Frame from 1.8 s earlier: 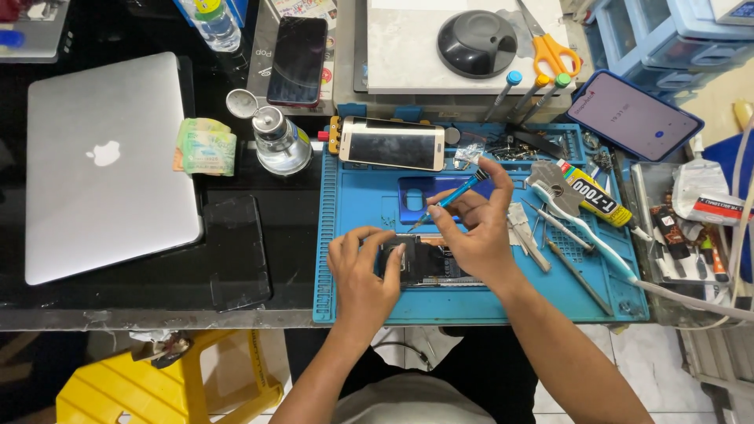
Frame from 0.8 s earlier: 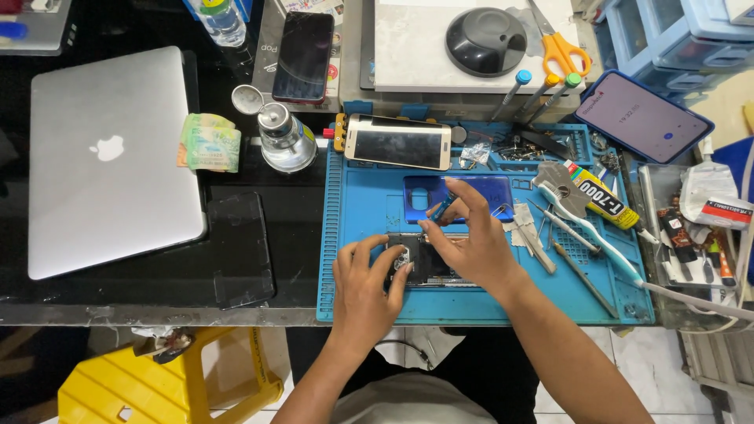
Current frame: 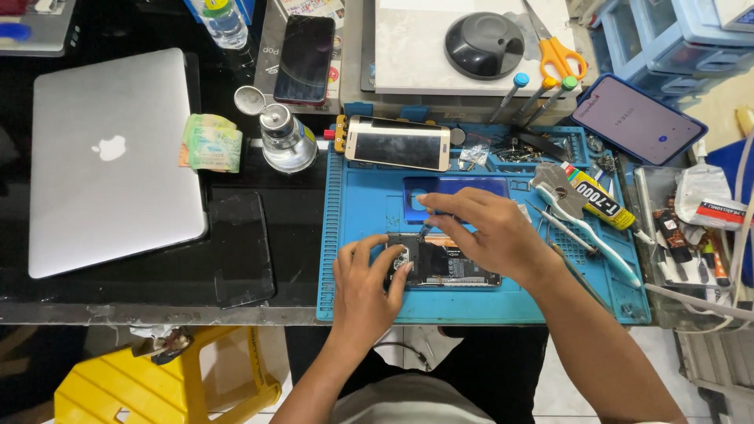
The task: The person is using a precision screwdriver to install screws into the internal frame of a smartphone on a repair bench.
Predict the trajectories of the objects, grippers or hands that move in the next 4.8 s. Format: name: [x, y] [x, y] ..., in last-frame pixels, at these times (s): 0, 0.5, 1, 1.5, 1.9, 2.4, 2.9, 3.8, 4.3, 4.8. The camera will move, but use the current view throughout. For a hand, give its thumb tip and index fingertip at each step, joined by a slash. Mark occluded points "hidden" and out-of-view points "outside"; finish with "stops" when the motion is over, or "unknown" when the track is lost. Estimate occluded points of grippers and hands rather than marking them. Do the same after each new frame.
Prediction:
right hand: [435, 220]/[421, 203] [431, 214]/[425, 197] [426, 224]/[427, 213] stops

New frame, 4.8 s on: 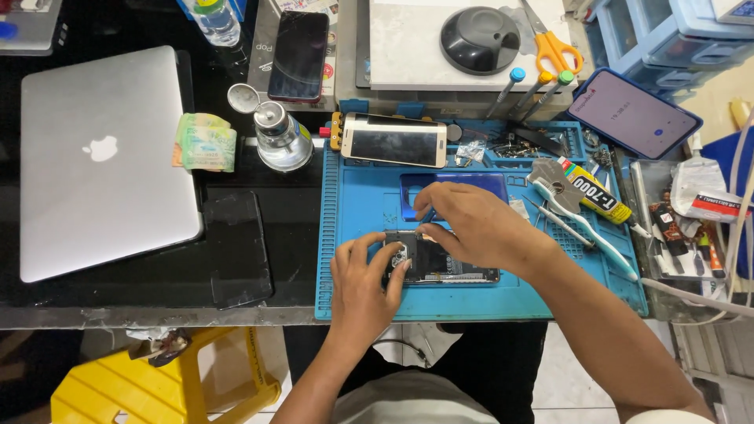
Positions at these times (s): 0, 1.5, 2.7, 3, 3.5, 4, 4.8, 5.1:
blue precision screwdriver: [428, 216] [426, 215] [426, 215] [433, 202] [423, 181] [420, 182] [549, 224] [558, 261]
left hand: [405, 263]/[399, 250] [405, 264]/[399, 250] [406, 264]/[399, 250] [405, 264]/[398, 250] [382, 257]/[387, 244] [358, 254]/[362, 240] [366, 255]/[370, 242] [368, 255]/[373, 244]
right hand: [421, 225]/[419, 205] [415, 225]/[417, 202] [418, 227]/[410, 199] [426, 218]/[428, 172] [414, 189]/[429, 145] [412, 190]/[423, 148] [537, 229]/[578, 204] [546, 267]/[591, 232]

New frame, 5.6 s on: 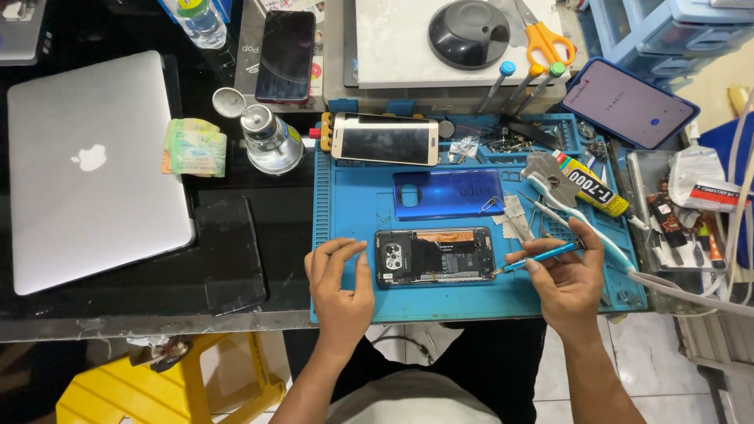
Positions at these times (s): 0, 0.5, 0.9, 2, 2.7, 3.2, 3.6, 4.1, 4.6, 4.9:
blue precision screwdriver: [543, 256] [543, 255] [543, 254] [542, 258] [538, 260] [515, 265] [521, 258] [514, 260] stops
right hand: [530, 263]/[567, 223] [530, 262]/[566, 222] [529, 261]/[566, 220] [524, 263]/[566, 226] [516, 269]/[559, 233] [498, 284]/[511, 245] [506, 269]/[533, 234] [494, 279]/[516, 241] [494, 284]/[527, 243] [493, 285]/[516, 249]

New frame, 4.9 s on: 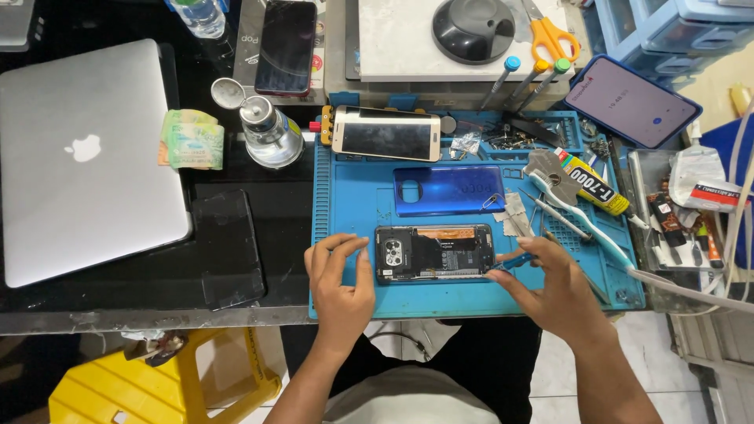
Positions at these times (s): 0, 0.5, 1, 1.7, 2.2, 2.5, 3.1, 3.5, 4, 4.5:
left hand: [362, 254]/[368, 243] [366, 253]/[372, 243] [379, 256]/[381, 242] stops

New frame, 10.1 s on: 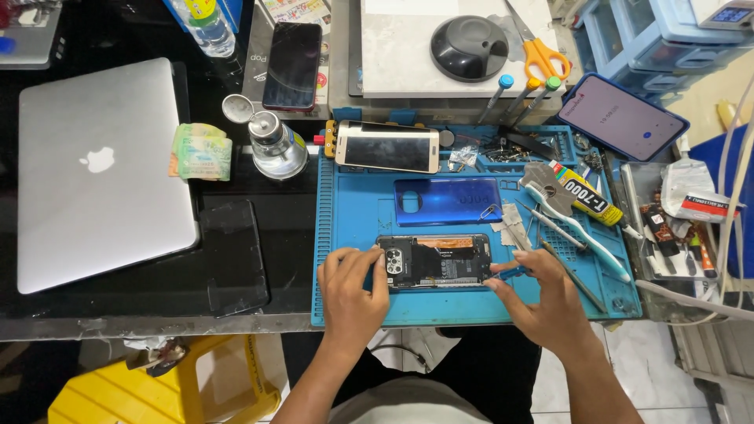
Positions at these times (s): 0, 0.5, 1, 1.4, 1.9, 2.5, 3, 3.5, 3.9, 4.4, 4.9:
blue precision screwdriver: [510, 273] [509, 273] [510, 274] [510, 274] [510, 274] [511, 273] [522, 268] [531, 263] [512, 210] [465, 172] [480, 169]
left hand: [379, 262]/[382, 255] [379, 263]/[382, 254] [379, 262]/[382, 255] [379, 262]/[382, 255] [380, 262]/[382, 253] [378, 262]/[382, 253] [379, 264]/[382, 254] [362, 255]/[372, 236] [351, 226]/[383, 226] [356, 212]/[376, 209] [363, 212]/[372, 214]
right hand: [493, 289]/[513, 259] [493, 289]/[513, 261] [491, 288]/[512, 262] [490, 289]/[512, 261] [489, 289]/[513, 262] [490, 288]/[514, 260] [499, 286]/[532, 248] [511, 277]/[554, 234] [485, 227]/[533, 164] [455, 184]/[488, 124] [469, 179]/[507, 125]

